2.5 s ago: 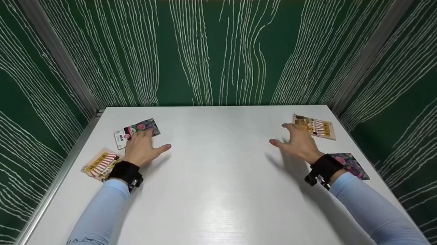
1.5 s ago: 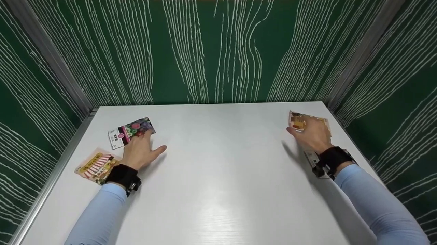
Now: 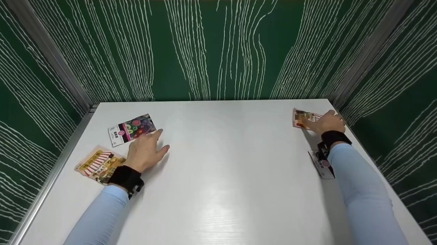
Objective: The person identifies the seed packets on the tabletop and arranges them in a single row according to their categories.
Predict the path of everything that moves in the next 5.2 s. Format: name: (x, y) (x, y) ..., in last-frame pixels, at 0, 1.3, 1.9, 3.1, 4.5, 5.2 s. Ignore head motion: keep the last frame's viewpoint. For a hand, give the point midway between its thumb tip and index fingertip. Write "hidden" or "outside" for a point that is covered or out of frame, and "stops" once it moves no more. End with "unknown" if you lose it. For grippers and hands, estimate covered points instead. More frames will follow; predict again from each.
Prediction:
yellow seed packet with striped awning: (313, 121) (304, 121) (298, 121) (297, 117) (266, 118) (248, 121)
left hand: (174, 136) (172, 145) (174, 146) (181, 140) (192, 130) (203, 132)
right hand: (327, 115) (331, 121) (310, 127) (307, 119) (274, 120) (257, 123)

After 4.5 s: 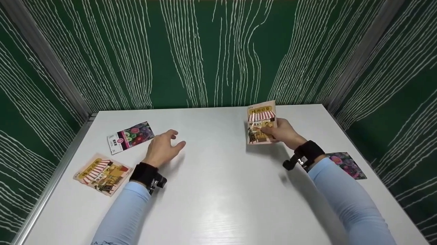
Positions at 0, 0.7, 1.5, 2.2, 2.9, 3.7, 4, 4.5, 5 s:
yellow seed packet with striped awning: (262, 123) (245, 127) (220, 141) (205, 144) (195, 148) (184, 157) (181, 160) stops
left hand: (190, 136) (201, 138) (208, 135) (207, 137) (196, 141) (185, 152) (182, 157) (181, 160) (180, 161)
right hand: (270, 125) (254, 128) (230, 141) (215, 144) (215, 147) (205, 155) (202, 159) stops

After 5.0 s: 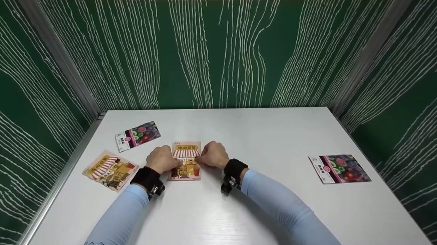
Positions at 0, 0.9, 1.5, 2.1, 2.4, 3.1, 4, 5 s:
yellow seed packet with striped awning: (111, 171) (111, 171) (111, 171) (111, 171) (112, 171) (111, 171) (110, 170) (126, 158)
left hand: (185, 160) (184, 157) (168, 151) (144, 150) (131, 158) (121, 164) (103, 159) (117, 143)
right hand: (208, 159) (213, 156) (215, 158) (216, 159) (216, 158) (214, 159) (215, 159) (215, 150)

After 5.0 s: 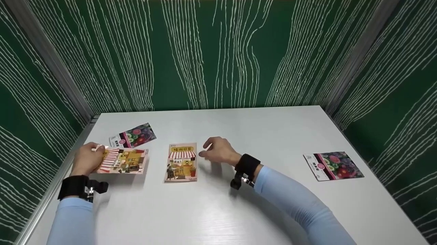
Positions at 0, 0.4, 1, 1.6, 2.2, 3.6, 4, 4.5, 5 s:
yellow seed packet with striped awning: (121, 161) (135, 157) (153, 158) (172, 159) (184, 162) (208, 146) (212, 145) (214, 151) (215, 158)
left hand: (112, 146) (128, 141) (151, 140) (173, 137) (189, 140) (209, 133) (209, 137) (211, 140) (212, 150)
right hand: (211, 151) (210, 150) (207, 150) (206, 150) (204, 152) (223, 135) (230, 137) (233, 148) (234, 155)

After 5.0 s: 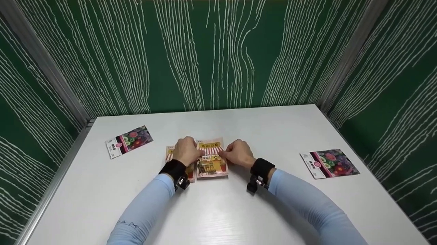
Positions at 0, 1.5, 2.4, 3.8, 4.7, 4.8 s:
left hand: (209, 150) (209, 154) (206, 144) (172, 135) (154, 145) (154, 145)
right hand: (231, 155) (234, 158) (234, 151) (234, 144) stops

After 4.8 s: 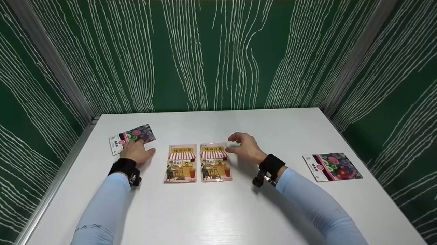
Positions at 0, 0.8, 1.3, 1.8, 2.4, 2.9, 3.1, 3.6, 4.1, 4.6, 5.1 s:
purple floral seed packet with white label: (132, 140) (134, 145) (135, 147) (136, 148) (137, 149) (139, 146) (139, 145) (144, 137) (155, 129) (171, 128) (189, 131)
left hand: (157, 144) (153, 143) (143, 137) (141, 143) (144, 147) (140, 136) (139, 135) (140, 129) (154, 124) (171, 124) (189, 127)

